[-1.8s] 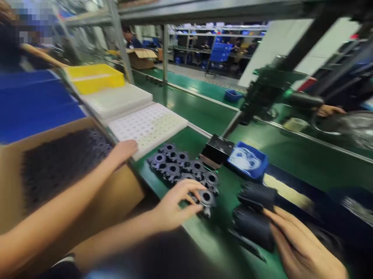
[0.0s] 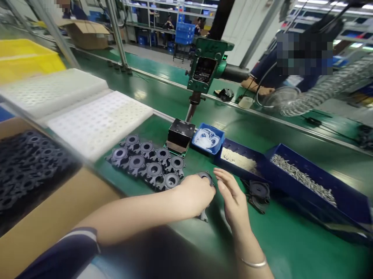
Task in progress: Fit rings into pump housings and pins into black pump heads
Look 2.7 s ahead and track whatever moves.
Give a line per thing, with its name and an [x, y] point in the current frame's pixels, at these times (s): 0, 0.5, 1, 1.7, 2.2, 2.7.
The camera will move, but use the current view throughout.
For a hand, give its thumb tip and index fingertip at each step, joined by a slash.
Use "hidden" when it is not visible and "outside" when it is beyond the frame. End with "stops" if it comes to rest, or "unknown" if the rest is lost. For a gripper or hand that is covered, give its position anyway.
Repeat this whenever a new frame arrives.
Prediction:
black pump housing: [205, 181] [196, 175] [196, 173] [194, 170] stops
black pump housing: [202, 211] [193, 197] [188, 195] [188, 192] [188, 192] hidden
left hand: [201, 200]/[205, 196] [170, 207]/[185, 170] [173, 203]/[184, 171] [178, 208]/[184, 171] [166, 213]/[172, 177] [197, 226]/[209, 189]
right hand: [218, 181]/[214, 173] [183, 210]/[191, 175] [179, 207]/[185, 177] [192, 189]/[195, 162] [204, 142]/[206, 145] [208, 139]/[210, 140]

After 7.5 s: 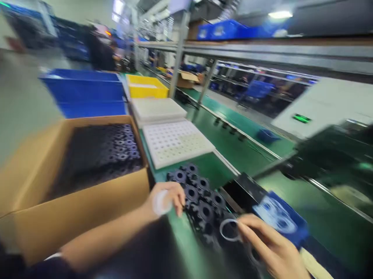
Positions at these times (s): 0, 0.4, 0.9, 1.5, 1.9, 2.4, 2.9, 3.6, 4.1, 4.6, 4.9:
bunch of white rings: [162, 202] [168, 190] [177, 191] [181, 195] [181, 194] [194, 200] [180, 197] [189, 209] stops
white sealing ring: hidden [213, 187] [194, 168] stops
white sealing ring: hidden hidden hidden hidden hidden hidden [206, 193] [204, 184] stops
left hand: [183, 187]/[181, 207] [180, 173]/[188, 171] [188, 178]/[194, 173] [189, 182]/[195, 175] [189, 181]/[196, 175] [207, 194]/[209, 187] [195, 192]/[204, 186] [201, 193]/[206, 188] [200, 195]/[206, 190] stops

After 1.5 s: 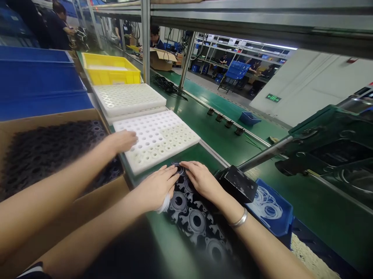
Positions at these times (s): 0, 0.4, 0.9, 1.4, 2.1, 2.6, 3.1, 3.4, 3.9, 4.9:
bunch of white rings: [165, 204] [165, 203] [180, 212] [162, 216] [175, 222] [174, 222] [173, 223] [174, 222] [191, 219] [181, 211]
white sealing ring: hidden hidden hidden [193, 202] [190, 185] stops
left hand: [173, 186]/[180, 176] [173, 185]/[180, 176] [195, 203]/[196, 191] [180, 205]/[189, 192] [187, 200]/[193, 190] [186, 201]/[193, 192] [184, 202]/[191, 193] [184, 201]/[191, 193] [202, 211]/[207, 200] [194, 208]/[189, 208]
right hand: [187, 171]/[179, 164] [193, 182]/[183, 173] [186, 215]/[189, 221] [202, 196]/[203, 204] [197, 183]/[199, 188] [199, 183]/[197, 179] [203, 192]/[196, 182] [205, 206]/[196, 193] [200, 222]/[202, 226] [225, 204]/[226, 213]

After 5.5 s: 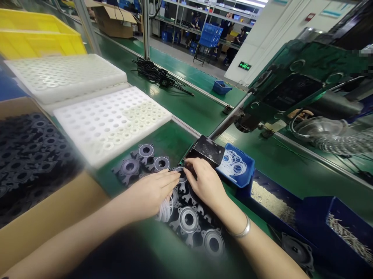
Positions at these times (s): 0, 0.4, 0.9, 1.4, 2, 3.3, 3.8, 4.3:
bunch of white rings: [166, 208] [168, 209] [170, 211] [182, 215] [176, 237] [188, 225] [196, 242] [199, 262]
white sealing ring: hidden hidden hidden [192, 199] [198, 192] [200, 194] stops
white sealing ring: hidden hidden hidden hidden hidden hidden [218, 223] [222, 213]
left hand: [171, 191]/[181, 182] [169, 193]/[181, 182] [170, 192]/[181, 182] [189, 198]/[187, 199] [189, 216]/[199, 205] [195, 208]/[203, 202] [202, 219]/[213, 208] [215, 242]/[221, 235]
right hand: [186, 170]/[184, 165] [194, 179]/[185, 169] [195, 197]/[183, 183] [199, 199]/[202, 207] [204, 187]/[206, 193] [218, 225]/[214, 209] [233, 224]/[232, 231] [233, 213]/[232, 221]

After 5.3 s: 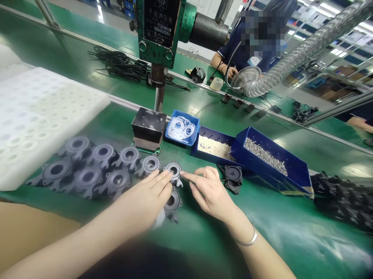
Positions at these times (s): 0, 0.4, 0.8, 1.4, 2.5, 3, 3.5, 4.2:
bunch of white rings: [159, 219] [158, 213] [132, 197] [45, 227] [15, 235] [24, 229] [38, 225] [35, 202]
white sealing ring: hidden hidden hidden [53, 205] [57, 168] [53, 164] [60, 166] [59, 167]
left hand: [159, 196]/[172, 185] [158, 192]/[170, 185] [135, 178]/[144, 171] [52, 208]/[72, 186] [41, 197]/[42, 178] [48, 193]/[54, 174] [53, 193]/[61, 174] [44, 184]/[49, 165]
right hand: [193, 183]/[183, 173] [184, 186]/[174, 174] [133, 202]/[134, 195] [10, 212]/[60, 199] [56, 157]/[66, 160] [60, 164]/[34, 160] [82, 172]/[56, 167] [17, 207]/[37, 204]

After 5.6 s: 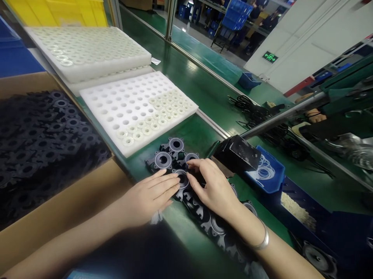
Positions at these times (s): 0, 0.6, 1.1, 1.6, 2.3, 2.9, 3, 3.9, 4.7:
bunch of white rings: [157, 217] [160, 222] [166, 218] [184, 220] [173, 241] [177, 239] [177, 240] [207, 234] [193, 271]
white sealing ring: hidden hidden hidden [193, 216] [204, 197] stops
white sealing ring: hidden hidden hidden hidden hidden hidden hidden [214, 231] [221, 225]
left hand: [171, 198]/[181, 187] [171, 201]/[183, 191] [177, 195]/[187, 186] [195, 208]/[206, 194] [189, 217]/[201, 207] [187, 216]/[203, 207] [187, 217]/[203, 206] [220, 227]/[225, 208] [201, 246]/[218, 239]
right hand: [190, 175]/[186, 167] [202, 193]/[191, 178] [208, 208]/[204, 191] [200, 219]/[206, 224] [209, 191]/[211, 197] [218, 203]/[208, 189] [223, 208]/[212, 193] [216, 242]/[219, 245] [228, 217]/[233, 228]

